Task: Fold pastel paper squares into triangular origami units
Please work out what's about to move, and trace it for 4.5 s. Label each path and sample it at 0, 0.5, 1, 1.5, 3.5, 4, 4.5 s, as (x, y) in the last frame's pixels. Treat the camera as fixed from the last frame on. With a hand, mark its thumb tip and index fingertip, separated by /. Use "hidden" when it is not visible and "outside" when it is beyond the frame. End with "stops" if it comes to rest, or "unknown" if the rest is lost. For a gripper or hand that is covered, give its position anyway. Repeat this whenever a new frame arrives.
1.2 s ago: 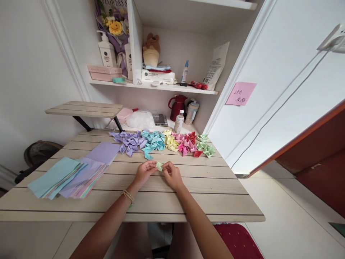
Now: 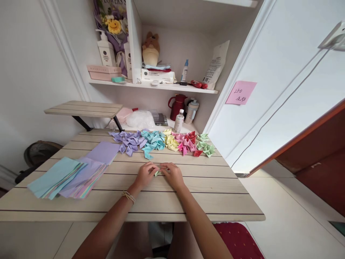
light blue origami paper: (53, 176) (53, 176) (53, 176) (53, 176) (98, 146) (164, 158) (157, 163)
left hand: (158, 170)/(159, 172) (155, 164)/(154, 164) (159, 168)/(155, 169) (159, 170)/(158, 171) (97, 159)/(91, 159) (157, 158)/(156, 156) (150, 158)/(144, 150)
right hand: (161, 170)/(160, 166) (160, 169)/(165, 167) (162, 168)/(164, 162) (160, 170)/(161, 171) (187, 153)/(187, 145) (173, 158)/(172, 153) (168, 173)/(161, 165)

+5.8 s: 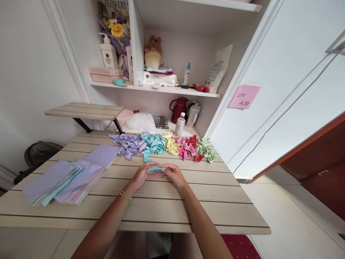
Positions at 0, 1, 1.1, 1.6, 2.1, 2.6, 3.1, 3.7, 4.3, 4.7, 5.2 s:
light blue origami paper: (156, 170) (158, 167) (159, 166) (156, 169) (159, 171) (159, 170) (160, 169) (162, 174) (160, 170) stops
left hand: (153, 165)/(157, 165) (156, 168)/(153, 157) (157, 169)/(154, 158) (160, 175)/(156, 168) (161, 178)/(158, 163) (159, 172)/(157, 165) (158, 171)/(161, 162) (158, 175)/(160, 168) (155, 169)/(155, 167) (154, 167)/(155, 167) (157, 170)/(157, 168)
right hand: (163, 171)/(160, 169) (162, 170)/(164, 164) (162, 169)/(165, 164) (159, 171)/(159, 165) (159, 173)/(157, 165) (161, 171)/(158, 165) (162, 170)/(160, 161) (164, 171)/(165, 166) (166, 174)/(165, 169) (164, 169)/(164, 168) (164, 170)/(161, 168)

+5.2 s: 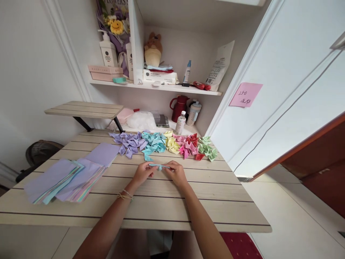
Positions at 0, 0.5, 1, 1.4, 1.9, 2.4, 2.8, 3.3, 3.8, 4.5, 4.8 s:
left hand: (158, 168)/(158, 167) (158, 169)/(158, 165) (158, 171)/(157, 167) (159, 172)/(157, 168) (158, 169)/(155, 168) (159, 174)/(156, 174) (158, 168)/(156, 168) (156, 167)/(155, 166) (157, 170)/(156, 165) stops

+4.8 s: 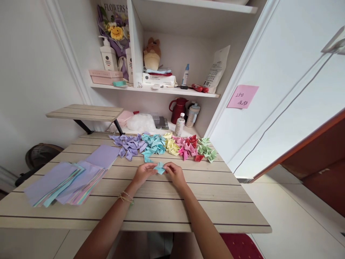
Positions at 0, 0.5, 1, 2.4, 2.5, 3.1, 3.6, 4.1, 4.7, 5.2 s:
right hand: (165, 168)/(164, 169) (163, 169)/(164, 163) (162, 171)/(162, 169) (164, 170)/(162, 166) (163, 172)/(161, 165) (164, 172)/(159, 171) (160, 173)/(159, 172) stops

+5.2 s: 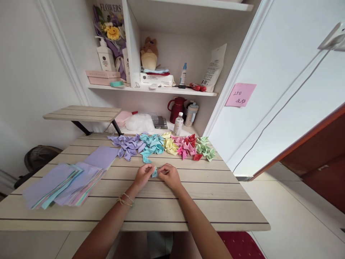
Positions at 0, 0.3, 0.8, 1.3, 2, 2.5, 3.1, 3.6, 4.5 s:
lavender origami paper: (48, 183) (48, 183) (48, 183) (48, 183) (48, 183) (48, 183) (49, 183) (58, 179) (163, 157)
left hand: (156, 169)/(155, 170) (153, 165)/(153, 165) (158, 174)/(158, 168) (157, 170)/(154, 169) (149, 162)/(146, 156) (90, 174)/(83, 169) (73, 184)/(71, 179) (73, 184)/(71, 187) (152, 160)/(148, 152)
right hand: (160, 174)/(158, 173) (159, 172)/(157, 172) (160, 174)/(158, 174) (155, 172)/(156, 172) (166, 159)/(165, 158) (162, 167)/(164, 157) (161, 168)/(159, 164) (159, 169)/(158, 162) (171, 162)/(170, 159)

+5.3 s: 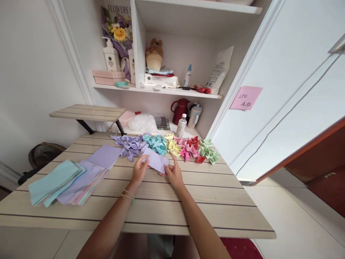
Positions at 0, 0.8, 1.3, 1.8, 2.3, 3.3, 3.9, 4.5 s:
lavender origami paper: (155, 160) (156, 161) (157, 162) (160, 162) (160, 163) (162, 167) (163, 170) (159, 175)
left hand: (150, 161)/(149, 158) (158, 169)/(156, 160) (157, 166)/(159, 166) (158, 169)/(158, 164) (157, 166)/(156, 166) stops
right hand: (165, 166)/(168, 156) (163, 167)/(165, 164) (162, 171)/(163, 165) (164, 167)/(165, 166) (166, 167)/(166, 163) (166, 165)/(162, 162) (164, 170)/(163, 166) (164, 173)/(160, 169)

